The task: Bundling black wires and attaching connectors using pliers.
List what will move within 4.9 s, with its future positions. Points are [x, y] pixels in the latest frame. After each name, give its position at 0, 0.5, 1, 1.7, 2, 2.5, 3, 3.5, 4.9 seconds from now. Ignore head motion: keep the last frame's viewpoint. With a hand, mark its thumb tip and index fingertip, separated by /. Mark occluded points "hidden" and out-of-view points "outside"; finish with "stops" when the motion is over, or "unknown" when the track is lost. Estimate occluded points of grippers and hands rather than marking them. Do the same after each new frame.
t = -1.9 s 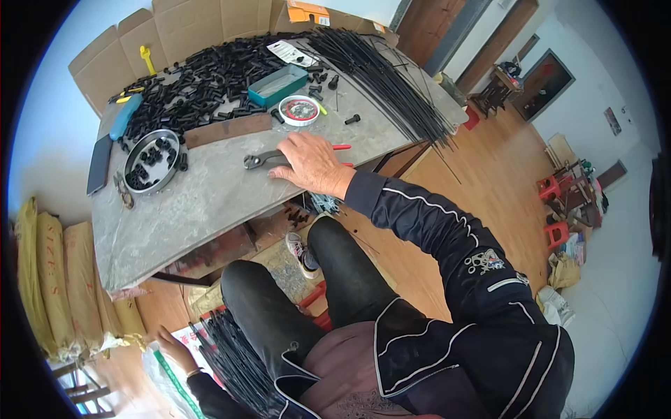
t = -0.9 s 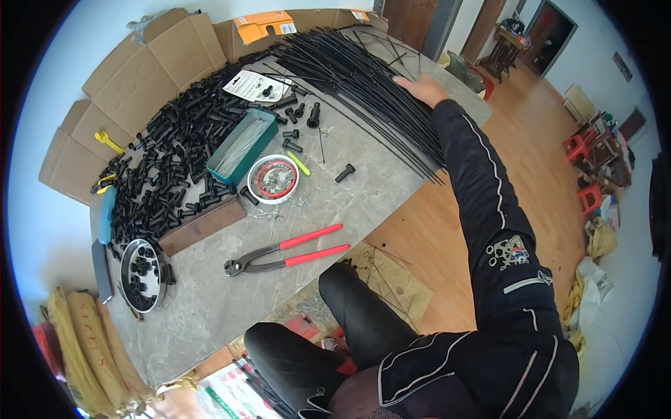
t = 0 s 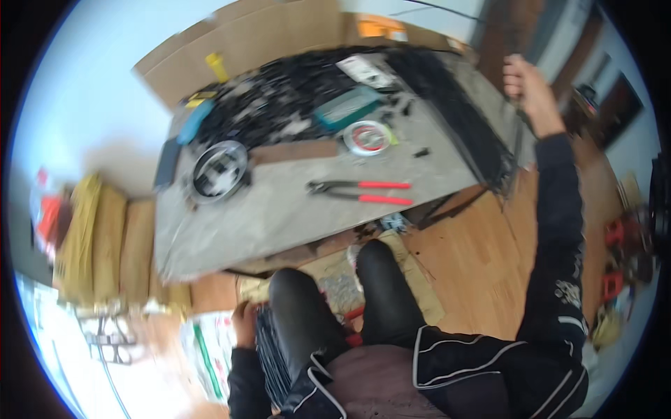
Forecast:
bundle of black umbrella ribs: [516, 73] [365, 63] [283, 98] [232, 170] [256, 170] [275, 160] [268, 200] [224, 235] [295, 197]
red-handled pliers: [359, 191] [359, 191] [359, 191] [359, 191] [359, 191] [356, 192] [375, 180] stops
left hand: [249, 302]/[253, 300] [318, 318]/[316, 310] [314, 322]/[312, 313] [214, 114]/[250, 117] [238, 114]/[277, 124] [289, 140]/[311, 133] [305, 224]/[322, 230] [232, 270]/[278, 282] [278, 230]/[271, 175]
right hand: [510, 55]/[505, 58] [360, 61]/[346, 70] [255, 66]/[261, 85] [337, 287]/[325, 278] [342, 288]/[330, 274] [371, 195]/[370, 177] [292, 234]/[265, 184] [268, 224]/[258, 218] [280, 208]/[268, 216]

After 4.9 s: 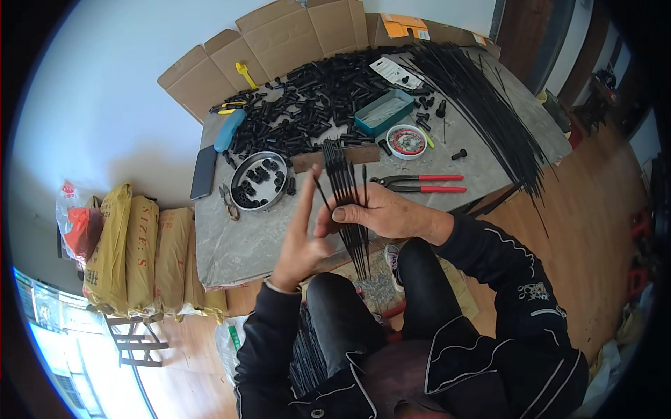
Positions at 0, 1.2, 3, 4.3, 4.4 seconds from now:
bundle of black umbrella ribs: [346, 204] [343, 200] hidden [355, 214] [356, 215]
thin silver wire: hidden hidden [351, 156] [365, 174] [364, 179]
left hand: [329, 236]/[319, 181] [342, 173]/[345, 166] unknown
right hand: [333, 217]/[320, 224] [352, 232]/[339, 219] [369, 155]/[364, 148] [373, 168]/[375, 157] [373, 177]/[380, 161]

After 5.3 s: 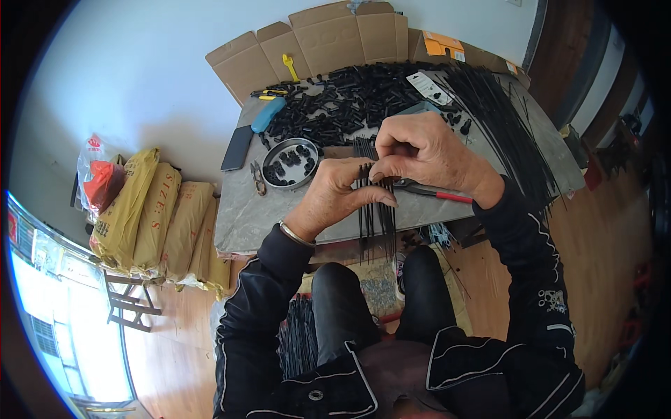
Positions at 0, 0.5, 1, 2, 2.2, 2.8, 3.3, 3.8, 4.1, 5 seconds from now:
bundle of black umbrella ribs: [374, 201] [381, 205] [388, 195] [385, 200] [389, 199] [382, 202] stops
thin silver wire: [372, 170] [368, 147] [388, 143] [405, 177] [412, 178] [422, 165] [432, 160] [432, 161] [431, 161] [418, 156]
thin silver wire: hidden hidden hidden hidden [392, 129] [371, 144] stops
left hand: [391, 202]/[385, 177] [400, 223]/[394, 201] [395, 238]/[386, 186] [395, 248]/[385, 196] stops
right hand: [376, 174]/[391, 158] [361, 153]/[376, 146] [415, 103]/[416, 104] [414, 109]/[413, 106] [402, 124]/[400, 120] [388, 144]/[382, 141] [391, 142]/[385, 140] [382, 140]/[378, 137] [381, 141]/[379, 134] [374, 137]/[372, 132]

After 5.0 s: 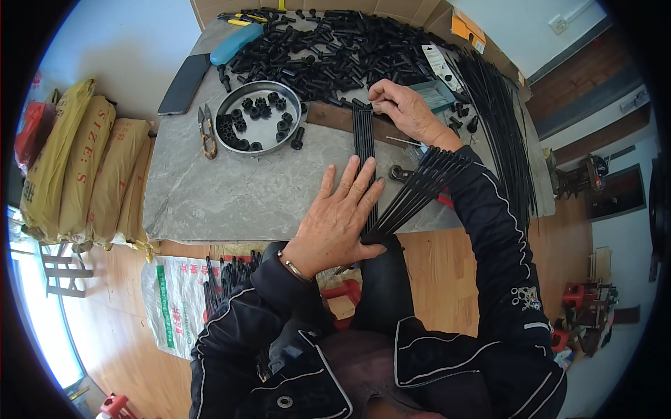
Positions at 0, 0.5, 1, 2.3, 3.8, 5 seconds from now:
bundle of black umbrella ribs: [377, 194] [376, 193] [375, 193] [357, 179] [354, 185] [377, 202]
thin silver wire: [435, 151] [437, 150] [440, 149] [343, 175] [319, 242] [415, 161]
thin silver wire: [367, 110] [368, 110] [367, 110] [361, 112] [354, 116] [373, 119]
handful of black plastic connectors: [464, 116] [464, 116] [464, 116] [460, 103] [366, 26] hidden
right hand: [376, 105]/[375, 98] [383, 110]/[382, 106] [389, 113]/[389, 108] [450, 119]/[462, 89] [353, 31]/[362, 31] [419, 90]/[416, 86]

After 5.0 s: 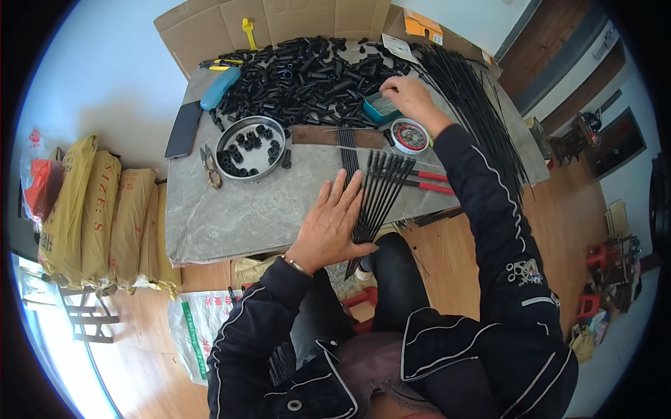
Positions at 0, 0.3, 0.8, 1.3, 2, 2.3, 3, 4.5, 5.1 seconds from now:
bundle of black umbrella ribs: [365, 199] [354, 197] [342, 198] [346, 198] [351, 198] [349, 199] [350, 197] [369, 298] [361, 225]
thin silver wire: [390, 156] [359, 183] [338, 195] [354, 195] [377, 196] [376, 200] [384, 198] [410, 294] [381, 263]
thin silver wire: [346, 129] [346, 130] [335, 130] [334, 130] [333, 130] [329, 129] [331, 130] hidden hidden
thin silver wire: hidden hidden [380, 101] [340, 127] [339, 126] [336, 127] [337, 125] hidden hidden
left hand: [373, 247]/[362, 190] [367, 254]/[365, 192] [359, 255]/[356, 190] unknown
right hand: [385, 94]/[382, 91] [380, 102]/[379, 100] [387, 96]/[389, 95] [353, 123]/[352, 123] [349, 123]/[348, 123] [349, 122]/[349, 121] [347, 115]/[341, 107] [376, 316]/[368, 307] [384, 337]/[361, 320]

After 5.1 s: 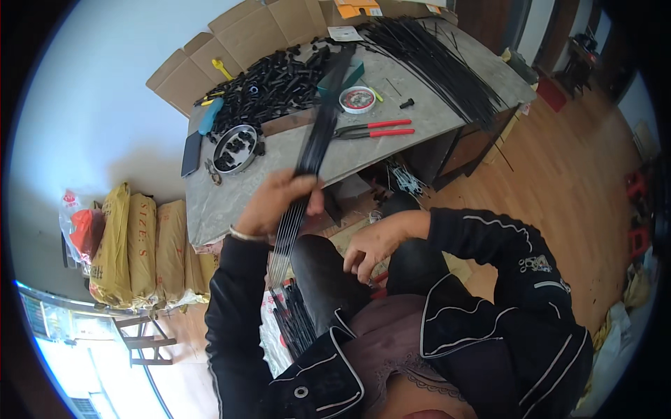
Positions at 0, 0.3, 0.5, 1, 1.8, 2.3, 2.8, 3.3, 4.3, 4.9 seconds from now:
bundle of black umbrella ribs: [306, 176] [327, 180] [345, 224] [345, 231] [352, 253] [360, 249] [359, 249] [360, 243] [358, 228] [355, 235]
thin silver wire: [363, 218] [351, 209] [344, 204] [341, 215] [340, 213] [354, 212] [354, 213] [362, 211] [363, 204] hidden
black plastic connector: hidden hidden hidden hidden hidden hidden hidden hidden [285, 94] [289, 117]
left hand: [316, 188]/[323, 191] [339, 195]/[347, 189] [352, 239]/[358, 234] [346, 227]/[354, 220] [344, 219]/[351, 205] [344, 220]/[348, 201] [346, 228]/[350, 212] [323, 208]/[332, 191] [287, 94]/[285, 88] [297, 125]/[305, 122]
right hand: [367, 283]/[350, 273] [357, 261]/[357, 251] [362, 286]/[369, 284] [376, 302]/[376, 301] [358, 193]/[352, 178] [365, 202]/[369, 202] [380, 222]/[368, 216] [351, 237]/[339, 238] [351, 221]/[342, 227] [347, 223]/[338, 228]

